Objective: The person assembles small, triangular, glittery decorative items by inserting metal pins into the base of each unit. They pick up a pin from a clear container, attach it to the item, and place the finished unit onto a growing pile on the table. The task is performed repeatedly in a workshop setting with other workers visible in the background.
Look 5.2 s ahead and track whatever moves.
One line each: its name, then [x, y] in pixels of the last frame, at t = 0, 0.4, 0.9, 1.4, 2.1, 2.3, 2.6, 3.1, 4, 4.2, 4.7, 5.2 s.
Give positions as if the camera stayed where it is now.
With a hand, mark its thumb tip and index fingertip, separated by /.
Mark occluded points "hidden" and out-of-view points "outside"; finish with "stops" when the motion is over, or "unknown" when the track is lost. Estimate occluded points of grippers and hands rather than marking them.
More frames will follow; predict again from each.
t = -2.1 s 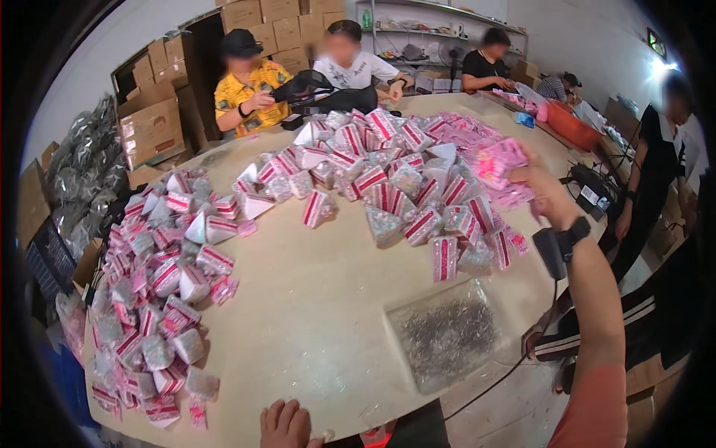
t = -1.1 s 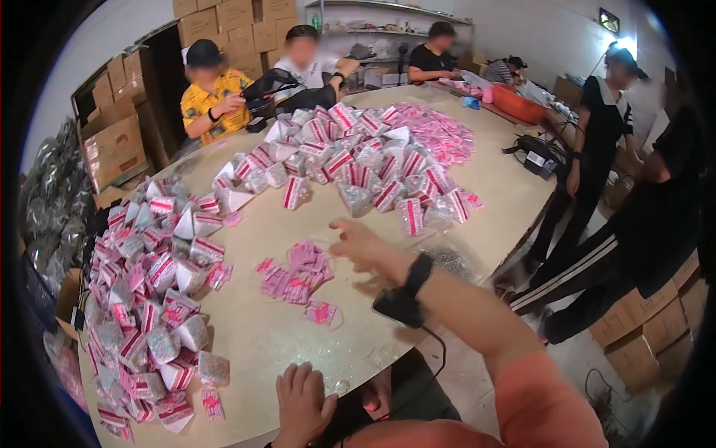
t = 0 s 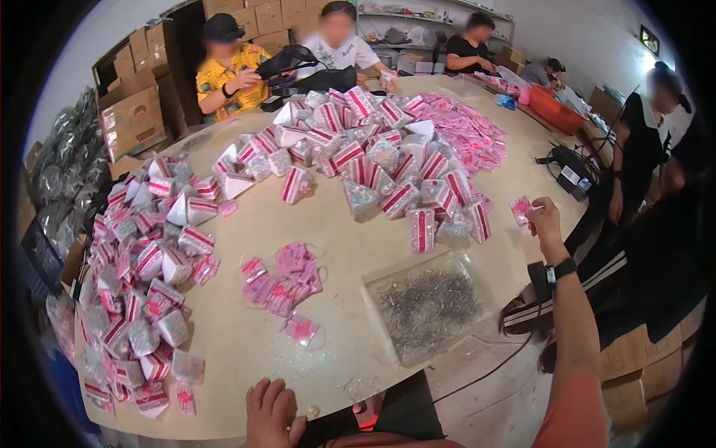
pink paper tag with string: [521, 211] [367, 266] [313, 315] stops
glittery cake slice ornament: hidden hidden hidden hidden hidden hidden hidden [320, 223] [326, 239] stops
glittery cake slice ornament: hidden hidden hidden hidden hidden hidden hidden [280, 174] [277, 176] [290, 171] [299, 159] [299, 159]
glittery cake slice ornament: hidden hidden hidden hidden hidden hidden hidden [260, 142] [247, 167] [264, 155] stops
glittery cake slice ornament: hidden hidden hidden hidden hidden hidden hidden [203, 204] [203, 204] [203, 204] [188, 207] [188, 209]
left hand: [301, 420]/[289, 393] [305, 413]/[293, 389] [309, 410]/[295, 388] [143, 243]/[158, 195] [234, 161]/[210, 157] [233, 160]/[209, 162] [255, 161]/[248, 159] [299, 183]/[290, 179] [249, 169]/[238, 168] [284, 185]/[277, 175] [224, 213]/[215, 201] [221, 223]/[215, 206]
right hand: [524, 215]/[526, 209] [389, 256]/[388, 241] [343, 375]/[340, 372] [356, 368]/[351, 368] [363, 418]/[356, 414] [358, 411]/[348, 406] [361, 407]/[348, 410] [363, 413]/[355, 412] [364, 414]/[356, 404] [365, 412]/[356, 401] [364, 408]/[365, 402] [361, 401]/[365, 395]

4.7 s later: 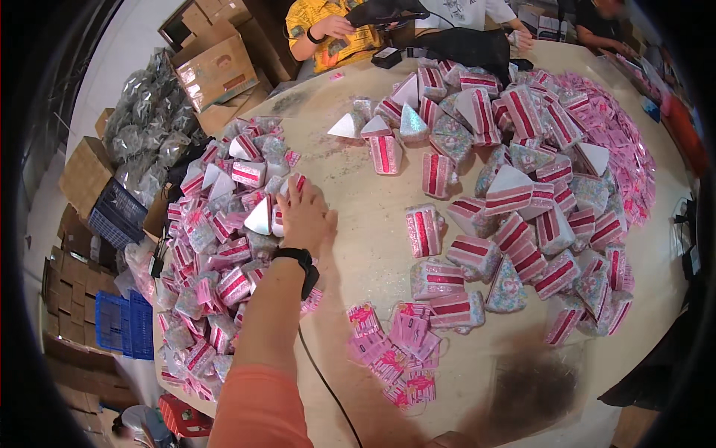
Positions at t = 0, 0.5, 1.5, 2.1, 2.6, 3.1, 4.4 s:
left hand: [327, 211]/[316, 193] [323, 226]/[317, 202] [365, 424]/[364, 410] [374, 433]/[370, 415] [375, 442]/[370, 419] [378, 435]/[375, 416] [377, 435]/[373, 417]
right hand: outside outside [445, 407]/[443, 404] [532, 375]/[535, 358] [547, 373]/[544, 367] [563, 372]/[558, 367] [544, 370]/[544, 363]

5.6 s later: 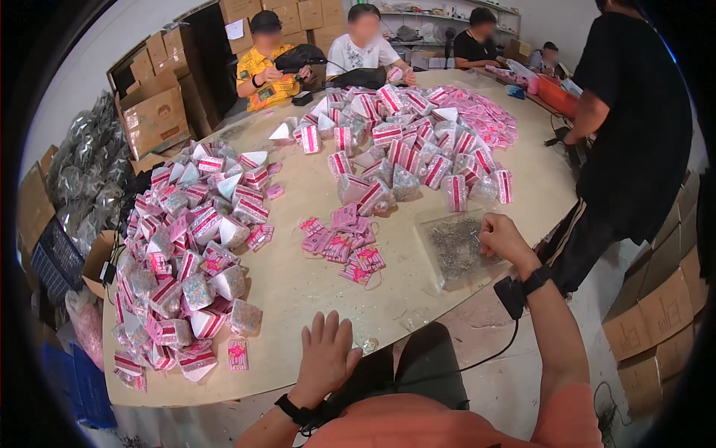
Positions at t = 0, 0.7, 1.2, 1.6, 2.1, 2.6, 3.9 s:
pink paper tag with string: [369, 259] [369, 259] [369, 259] [369, 259] [365, 272] [359, 273] [397, 323]
small metal pin: [481, 232] [485, 222] [485, 234] [484, 233] [485, 234] [435, 282] [399, 307]
left hand: [357, 351]/[345, 323] [357, 354]/[355, 331] [368, 288]/[363, 273] [364, 279]/[360, 265] [361, 255]/[359, 249] [349, 266]/[359, 265] [390, 310]/[386, 308]
right hand: [485, 235]/[486, 236] [486, 233]/[486, 231] [486, 239]/[488, 238] [483, 238]/[488, 238] [487, 235]/[492, 237] [438, 274]/[441, 275] [405, 306]/[406, 304]

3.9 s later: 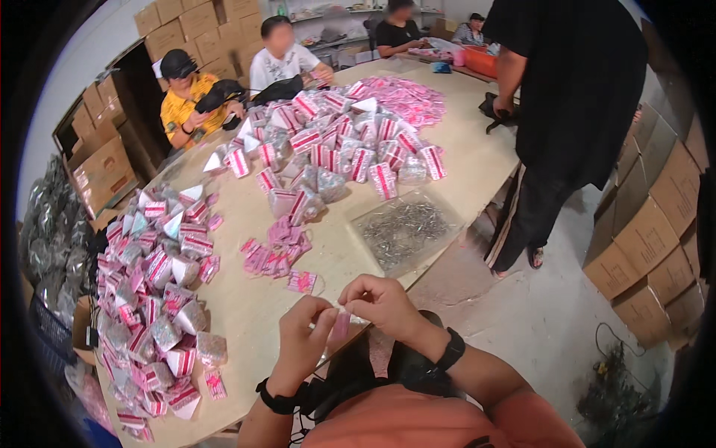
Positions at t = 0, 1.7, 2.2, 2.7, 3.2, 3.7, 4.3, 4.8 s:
pink paper tag with string: [340, 324] [335, 341] [350, 343] [362, 344] [374, 345] [373, 352] hidden hidden
glittery cake slice ornament: [305, 205] [305, 205] [305, 205] [305, 205] [305, 205] [311, 200] [287, 278] [272, 304]
small metal pin: [341, 307] [334, 322] [323, 322] [323, 326] [338, 316] [340, 326] [339, 320] [302, 321]
left hand: [333, 312]/[329, 311] [330, 327]/[321, 328] [318, 319]/[319, 331] [312, 320]/[315, 332] [274, 207]/[269, 212] [317, 210]/[308, 190] [273, 287]/[274, 273] [264, 321]/[261, 297]
right hand: [347, 305]/[348, 303] [332, 328]/[326, 320] [330, 331]/[328, 320] [331, 329]/[328, 322] [337, 315]/[335, 318] [342, 326]/[337, 325] [343, 318]/[337, 317] [308, 327]/[304, 314]

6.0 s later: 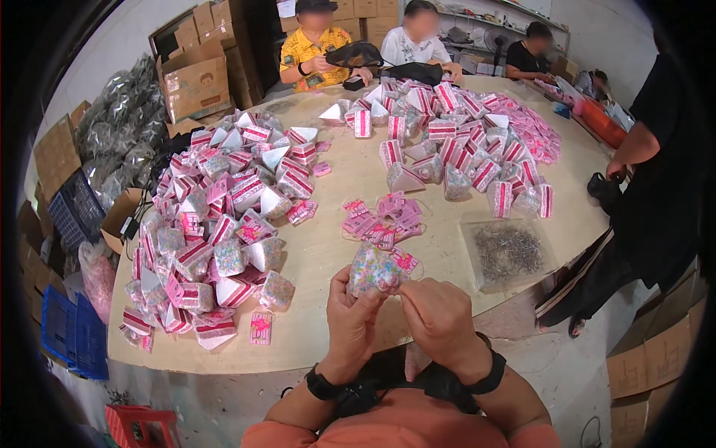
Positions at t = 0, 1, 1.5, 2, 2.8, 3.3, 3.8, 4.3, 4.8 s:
glittery cake slice ornament: [376, 272] [379, 267] [384, 272] [393, 273] [393, 272] [390, 272] [388, 271] [385, 269] [396, 272]
left hand: [375, 287]/[359, 263] [383, 286]/[359, 260] [390, 289]/[369, 261] [384, 286]/[382, 267] [391, 290]/[370, 266] [384, 287]/[367, 268] [388, 289]/[366, 270] [392, 291]/[361, 267] [397, 288]/[373, 265]
right hand: [406, 298]/[404, 290] [414, 291]/[412, 286] [417, 291]/[415, 284] [414, 291]/[413, 285] [413, 291]/[412, 285] [415, 289]/[413, 284] [414, 282]/[416, 284] [415, 280]/[416, 276] [418, 286]/[422, 280]

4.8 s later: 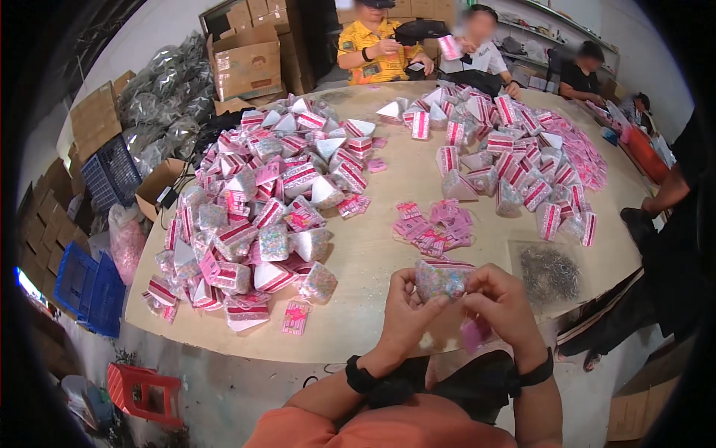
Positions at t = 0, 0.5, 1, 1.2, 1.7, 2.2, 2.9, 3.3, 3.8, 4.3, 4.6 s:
pink paper tag with string: [473, 333] [408, 289] hidden hidden hidden hidden hidden hidden hidden hidden hidden
glittery cake slice ornament: [443, 280] [372, 251] hidden hidden hidden hidden hidden hidden hidden hidden hidden
left hand: [443, 297]/[421, 270] [361, 259]/[347, 242] [251, 212]/[237, 190] [264, 217]/[251, 193] [335, 263]/[332, 234] [382, 298]/[384, 272] [402, 309]/[405, 284] [417, 316]/[423, 291] [421, 321]/[424, 298] [420, 327]/[423, 303] [420, 330]/[423, 305]
right hand: [465, 297]/[470, 293] [469, 297]/[469, 298] [548, 283]/[549, 279] [541, 291]/[541, 286] [544, 280]/[543, 277] [542, 276]/[543, 275] [561, 266]/[561, 267] [563, 267]/[563, 267] [571, 262]/[570, 262] stops

